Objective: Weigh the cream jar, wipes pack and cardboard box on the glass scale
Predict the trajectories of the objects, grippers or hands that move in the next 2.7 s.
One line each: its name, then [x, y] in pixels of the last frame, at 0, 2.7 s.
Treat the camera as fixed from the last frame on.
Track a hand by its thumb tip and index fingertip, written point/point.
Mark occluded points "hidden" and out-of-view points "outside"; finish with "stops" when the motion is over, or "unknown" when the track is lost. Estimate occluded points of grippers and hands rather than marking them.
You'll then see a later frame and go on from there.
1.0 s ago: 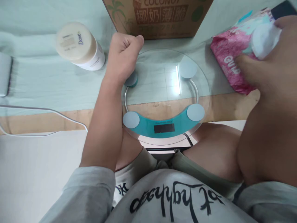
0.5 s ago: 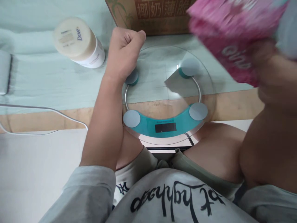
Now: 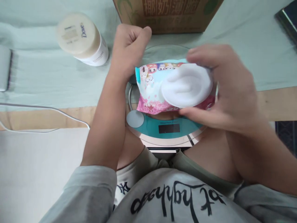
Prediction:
pink and blue wipes pack: [174, 87] [273, 52]
white Dove cream jar: [82, 39] [137, 36]
left hand: [154, 27]/[132, 55] [145, 90]/outside
right hand: [179, 108]/[182, 64] [192, 78]/[188, 70]

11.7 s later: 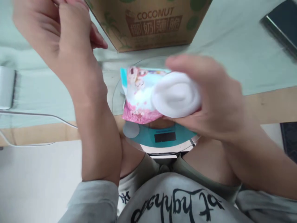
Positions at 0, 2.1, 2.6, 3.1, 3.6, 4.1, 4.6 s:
pink and blue wipes pack: [160, 95] hidden [254, 56] stops
white Dove cream jar: hidden [74, 58] [74, 58] [76, 55] [155, 74] [168, 94] [168, 93]

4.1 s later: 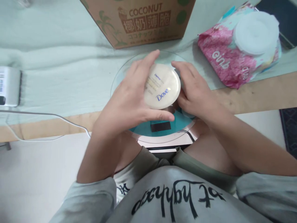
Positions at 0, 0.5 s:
left hand: [168, 120]/[163, 52] [119, 60]/[111, 77]
right hand: [175, 90]/[167, 65] [177, 83]/[174, 71]

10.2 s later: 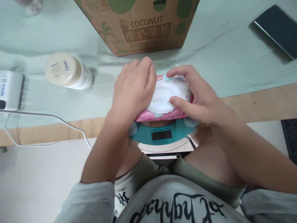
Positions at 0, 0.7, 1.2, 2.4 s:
pink and blue wipes pack: [160, 99] [160, 93] [225, 62] [227, 65]
white Dove cream jar: [68, 71] [68, 71] hidden [169, 90]
left hand: [157, 69]/[152, 73] [54, 56]/[48, 52] unknown
right hand: [171, 101]/[164, 78] [166, 99]/[157, 60] [206, 78]/[224, 45] [180, 92]/[171, 81]

